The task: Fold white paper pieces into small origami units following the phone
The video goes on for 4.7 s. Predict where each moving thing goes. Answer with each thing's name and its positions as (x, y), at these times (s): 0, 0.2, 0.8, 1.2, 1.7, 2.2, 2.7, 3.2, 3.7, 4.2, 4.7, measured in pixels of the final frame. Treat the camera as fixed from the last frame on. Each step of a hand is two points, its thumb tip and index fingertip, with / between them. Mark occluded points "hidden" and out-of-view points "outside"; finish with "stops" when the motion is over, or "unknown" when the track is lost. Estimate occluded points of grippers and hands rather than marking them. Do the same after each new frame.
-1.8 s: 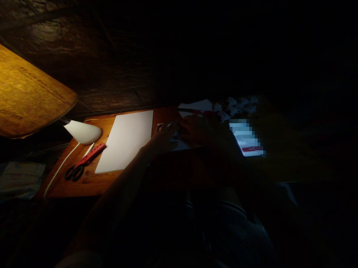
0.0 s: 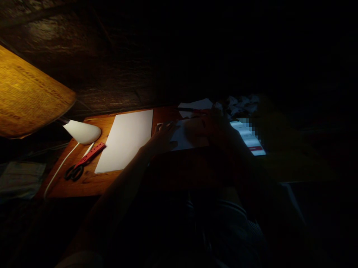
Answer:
folded white paper sheet: (181, 136) (181, 135) (180, 134) (180, 135) (180, 135) (180, 136) (180, 136) (180, 135) (179, 135) (180, 137) (179, 147)
left hand: (175, 142)/(180, 127) (174, 142)/(180, 126) (176, 142)/(181, 127) (176, 140)/(181, 125) (177, 139)/(180, 122) (176, 138)/(173, 122) (169, 136)/(161, 120) (173, 137)/(177, 119) (173, 139)/(176, 121) (173, 135)/(177, 121) (174, 130)/(178, 131)
right hand: (192, 134)/(193, 115) (190, 131)/(192, 114) (173, 136)/(178, 120) (175, 136)/(178, 120) (175, 135)/(177, 120) (174, 136)/(177, 121) (173, 136)/(177, 121) (171, 134)/(176, 118) (170, 136)/(176, 121) (173, 132)/(178, 121) (182, 129)/(182, 128)

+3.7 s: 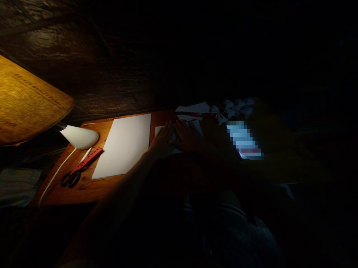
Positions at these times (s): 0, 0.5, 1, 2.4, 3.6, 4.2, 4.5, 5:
folded white paper sheet: (177, 138) (178, 140) (178, 150) (179, 148) stops
left hand: (171, 143)/(175, 125) (171, 139)/(175, 125) (172, 133)/(176, 134) (174, 139)/(176, 137) stops
right hand: (168, 140)/(174, 124) (171, 136)/(176, 124) (180, 132)/(180, 132) (180, 132)/(180, 132) (197, 127)/(198, 129) (204, 124)/(205, 124) (202, 121)/(202, 123) (185, 139)/(184, 134)

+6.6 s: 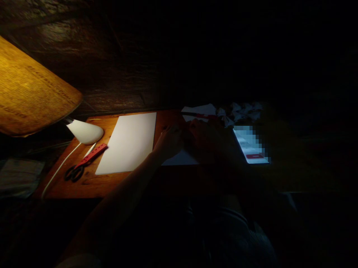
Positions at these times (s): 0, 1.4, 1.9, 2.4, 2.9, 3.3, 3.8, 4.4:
folded white paper sheet: (185, 148) (184, 146) (185, 145) (185, 145) (185, 144) (186, 149) (183, 127) (182, 121)
left hand: (180, 140)/(183, 137) (179, 141)/(182, 136) (170, 134)/(172, 134) (162, 132)/(162, 136) (169, 136)/(166, 132) (171, 138)/(167, 134) (146, 112)/(153, 116) (166, 121)/(163, 123)
right hand: (189, 134)/(188, 132) (188, 134)/(186, 133) (195, 129)/(194, 129) (208, 126)/(210, 124) unknown

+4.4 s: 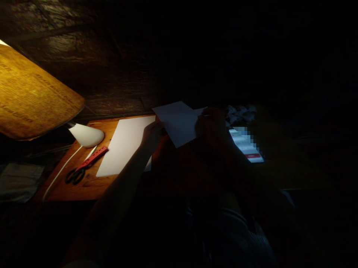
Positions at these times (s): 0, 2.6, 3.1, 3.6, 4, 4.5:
folded white paper sheet: (180, 124) (168, 134) (188, 112) (179, 124) (181, 121) (177, 119)
right hand: (200, 116)/(198, 113) (179, 130)/(182, 126) unknown

